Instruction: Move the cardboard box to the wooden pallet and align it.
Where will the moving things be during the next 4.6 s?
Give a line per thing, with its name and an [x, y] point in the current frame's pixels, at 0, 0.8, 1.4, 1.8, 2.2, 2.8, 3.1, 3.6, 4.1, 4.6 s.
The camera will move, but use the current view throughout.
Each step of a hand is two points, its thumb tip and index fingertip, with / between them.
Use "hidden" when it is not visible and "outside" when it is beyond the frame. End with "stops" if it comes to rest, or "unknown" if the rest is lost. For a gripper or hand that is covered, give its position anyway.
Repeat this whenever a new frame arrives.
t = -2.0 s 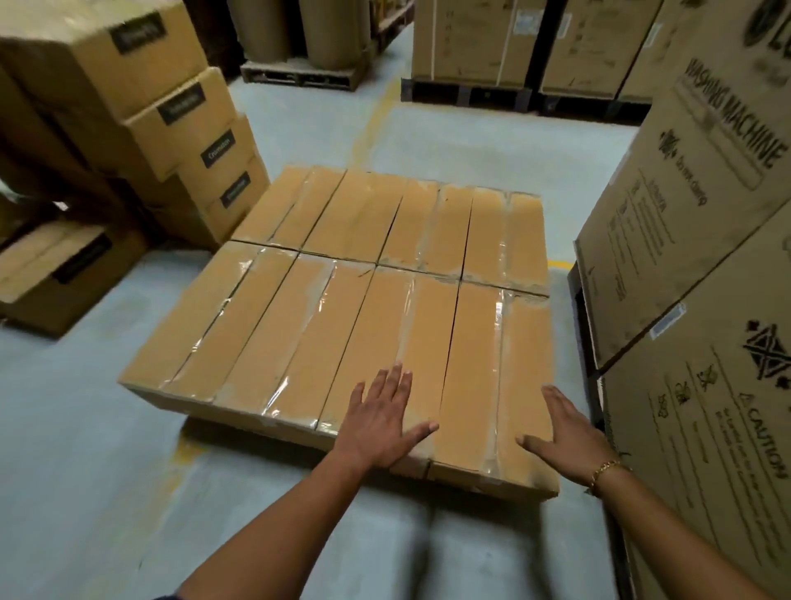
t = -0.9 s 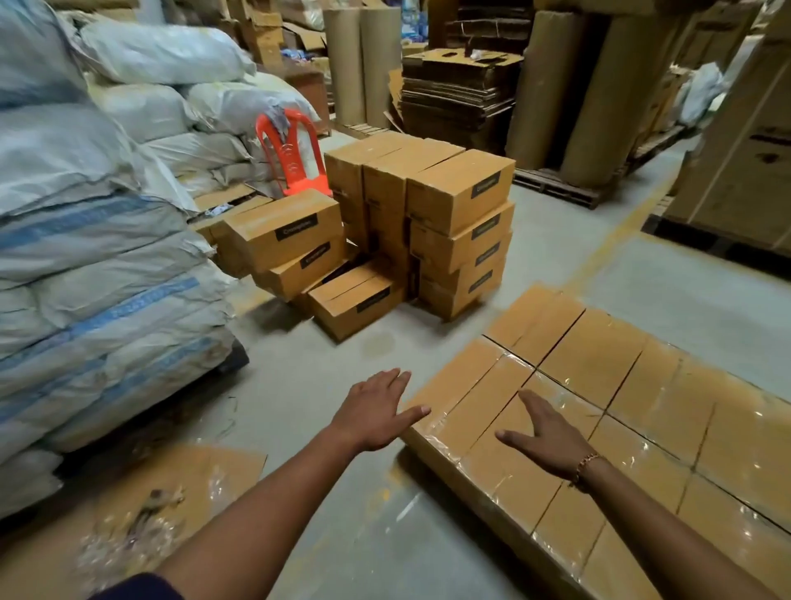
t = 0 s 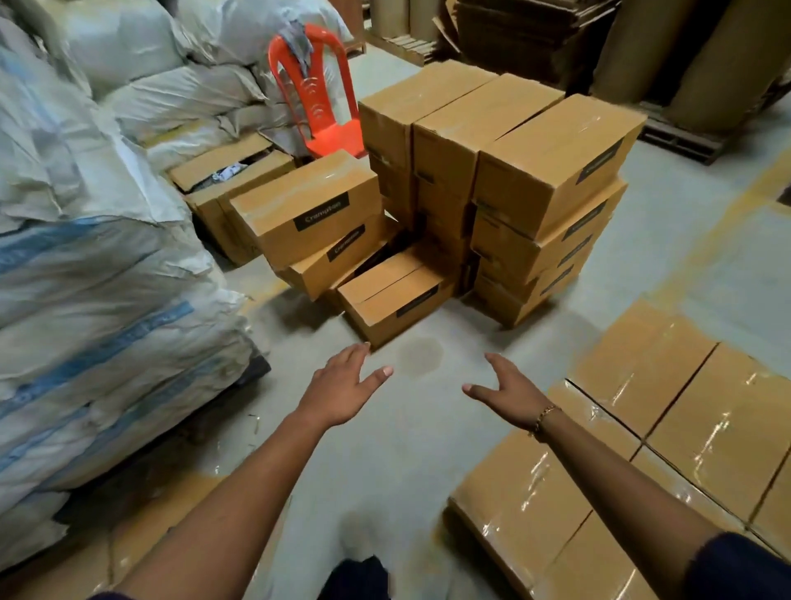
brown Crompton cardboard box: [395, 293] [395, 293] [395, 293] [399, 297] [399, 290] [387, 267] [383, 258] [407, 285] [526, 367] [712, 495]
left hand: [389, 365]/[370, 340] [337, 236]/[333, 241] [358, 268]/[352, 271] [365, 278]/[357, 279] [362, 270]/[357, 274] [356, 231]/[352, 237] [351, 213]/[350, 221] [384, 213]/[386, 227] [458, 267]/[478, 272] [600, 348]/[629, 340]
right hand: [464, 383]/[486, 351] [379, 264]/[400, 267] [383, 290]/[395, 300] [381, 314]/[383, 316] [381, 302]/[388, 307] [381, 255]/[386, 272] [372, 242]/[375, 258] [383, 268]/[384, 287] [434, 371]/[452, 396] [593, 520]/[617, 552]

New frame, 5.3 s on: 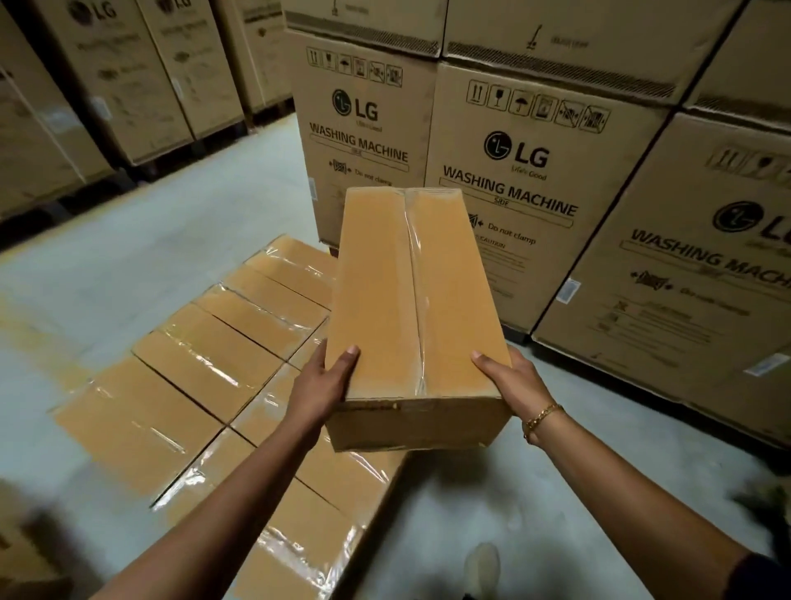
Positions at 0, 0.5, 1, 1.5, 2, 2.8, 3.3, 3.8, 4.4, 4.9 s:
brown Crompton cardboard box: [414, 312] [449, 243] [411, 166] [393, 158] [341, 162] [312, 229] [317, 246] [320, 257] [321, 260] [317, 249]
left hand: [354, 342]/[321, 334] [415, 260]/[384, 270] [393, 178]/[366, 193] [397, 169]/[375, 187] [345, 172]/[325, 188] [313, 245]/[297, 256] [316, 262]/[305, 273] [326, 286]/[328, 285] [328, 289]/[330, 287] [311, 272]/[318, 279]
right hand: [474, 347]/[481, 343] [512, 242]/[512, 247] [459, 151]/[458, 167] [437, 146]/[433, 157] [384, 152]/[382, 163] [344, 214]/[342, 223] [347, 233]/[345, 239] [364, 257]/[359, 259] [363, 258]/[358, 263] [357, 239]/[353, 254]

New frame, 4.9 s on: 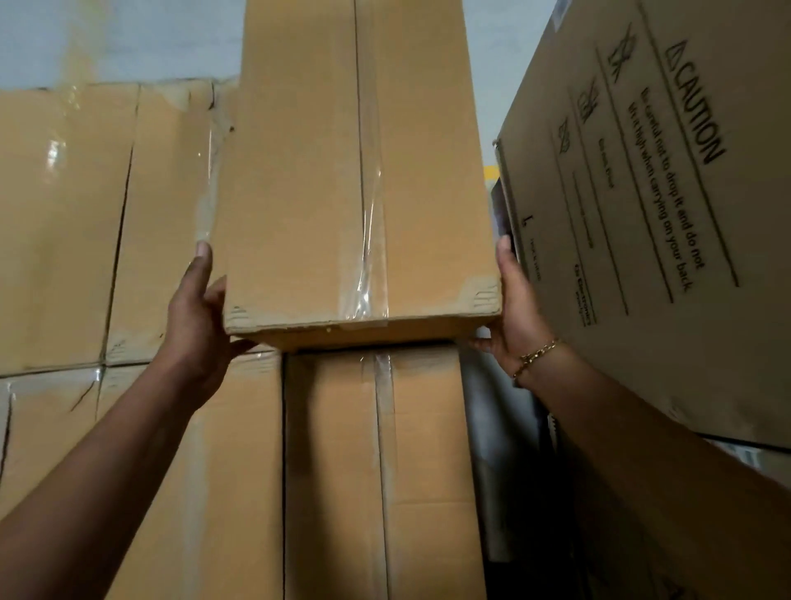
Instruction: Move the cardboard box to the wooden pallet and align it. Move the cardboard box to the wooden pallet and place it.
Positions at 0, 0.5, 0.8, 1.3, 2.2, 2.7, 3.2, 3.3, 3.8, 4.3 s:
brown Crompton cardboard box: [363, 173] [371, 131] [368, 131] [365, 130] [370, 135] [360, 138] [352, 155] stops
left hand: [213, 247]/[268, 267] [272, 217]/[229, 233] [268, 216]/[229, 234] [268, 223]/[228, 240] [269, 223]/[223, 239] [241, 236]/[239, 251] unknown
right hand: [497, 245]/[451, 267] [471, 220]/[476, 231] [470, 219]/[474, 228] [466, 213]/[465, 226] [488, 207]/[460, 229] [466, 238]/[471, 251] [565, 540]/[586, 356] unknown

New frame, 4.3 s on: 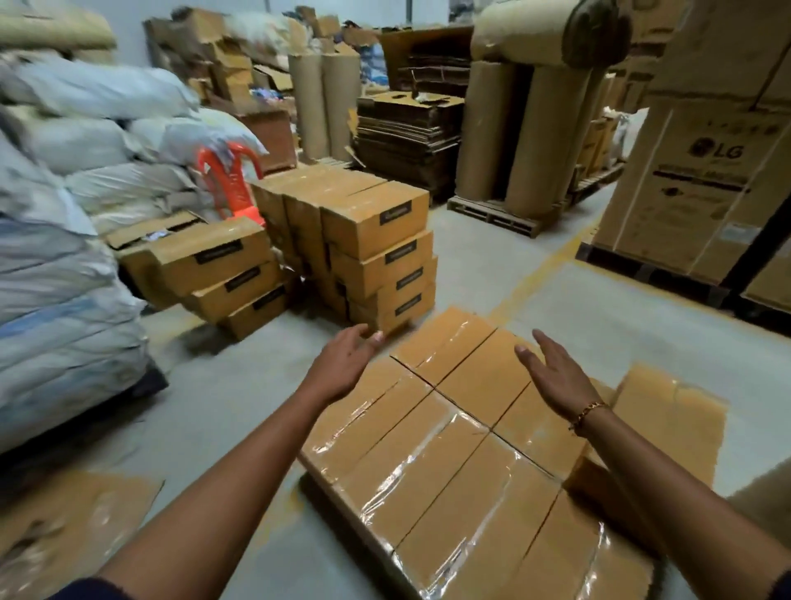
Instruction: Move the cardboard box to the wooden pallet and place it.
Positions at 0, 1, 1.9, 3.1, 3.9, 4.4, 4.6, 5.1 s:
brown Crompton cardboard box: [210, 254] [210, 254] [210, 254] [212, 252] [197, 236] [196, 234] [199, 243] [227, 272]
left hand: [380, 333]/[369, 324] [167, 222]/[168, 228] [152, 197]/[152, 207] [174, 232]/[168, 238] [161, 207]/[159, 213] [151, 195]/[150, 207] [150, 203]/[150, 206] [184, 220]/[191, 225]
right hand: [518, 344]/[534, 328] [243, 220]/[263, 227] [187, 212]/[202, 215] [183, 241]/[195, 257] [200, 205]/[201, 209] [192, 196]/[194, 204] [187, 207]/[197, 219] [194, 236]/[199, 241]

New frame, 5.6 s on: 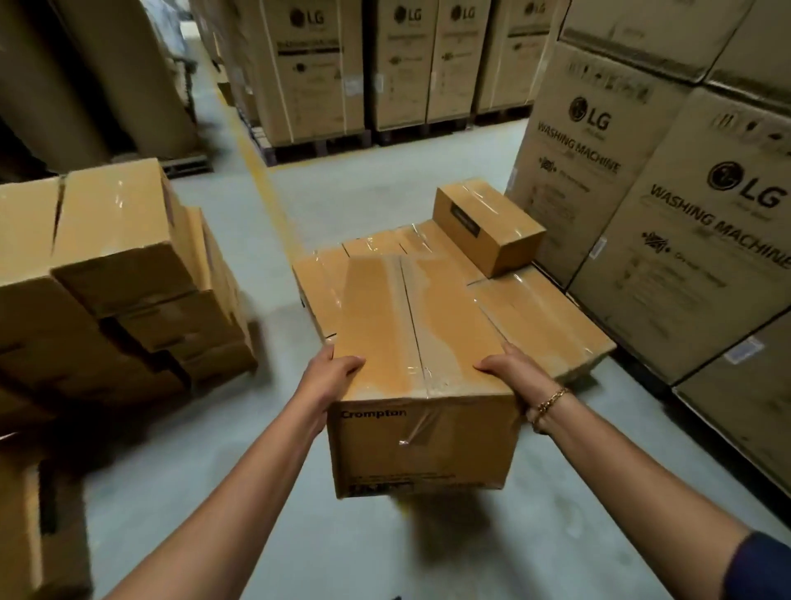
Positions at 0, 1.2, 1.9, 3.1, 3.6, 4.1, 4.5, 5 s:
brown Crompton cardboard box: [418, 371] [521, 239] [488, 231] [477, 234] [470, 227] stops
left hand: [360, 357]/[355, 352] [494, 249]/[467, 258] [473, 245]/[450, 250] [468, 265]/[449, 268] [459, 253]/[440, 257] [454, 249]/[437, 252] stops
right hand: [470, 360]/[482, 342] [548, 249]/[552, 241] [508, 243]/[508, 235] [507, 264]/[512, 241] [496, 254]/[497, 231] [491, 249]/[493, 232] stops

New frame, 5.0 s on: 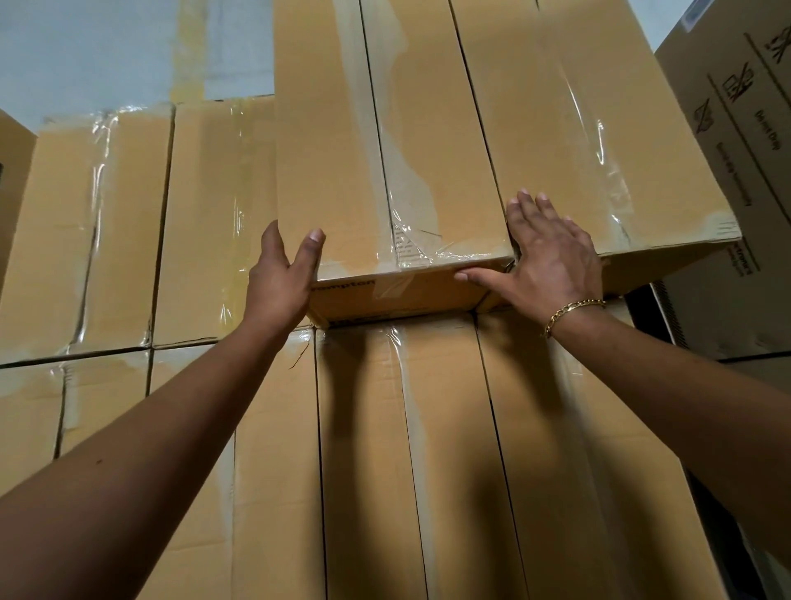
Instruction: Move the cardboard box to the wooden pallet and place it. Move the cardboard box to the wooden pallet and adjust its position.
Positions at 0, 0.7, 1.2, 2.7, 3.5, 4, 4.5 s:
brown Crompton cardboard box: [386, 148] [384, 141] [320, 120] hidden hidden hidden hidden
left hand: [315, 228]/[276, 219] [316, 229]/[272, 219] [126, 155]/[104, 109] unknown
right hand: [457, 267]/[514, 197] [464, 274]/[517, 194] [429, 203]/[497, 123] unknown

